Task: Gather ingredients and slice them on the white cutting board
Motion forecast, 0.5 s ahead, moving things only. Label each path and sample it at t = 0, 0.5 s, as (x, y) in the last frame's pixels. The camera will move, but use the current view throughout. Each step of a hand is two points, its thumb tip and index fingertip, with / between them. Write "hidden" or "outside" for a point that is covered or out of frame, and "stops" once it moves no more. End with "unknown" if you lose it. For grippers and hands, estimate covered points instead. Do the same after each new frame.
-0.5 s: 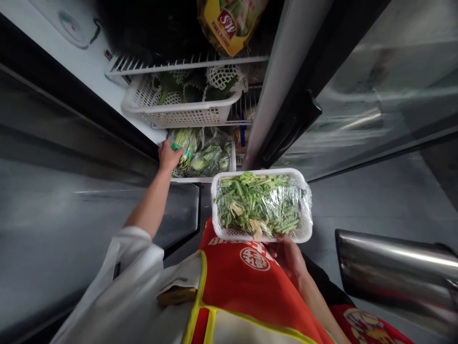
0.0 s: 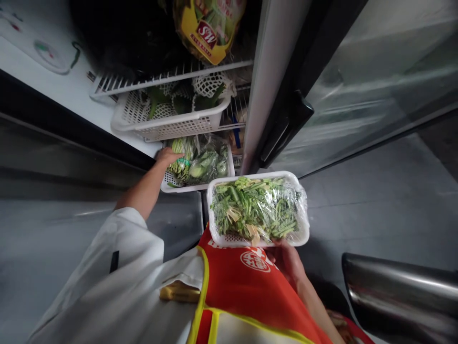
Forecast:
plastic-wrapped white basket of cut greens: (258, 209) (244, 209)
right hand: (270, 241)/(271, 244) (259, 237)/(261, 238)

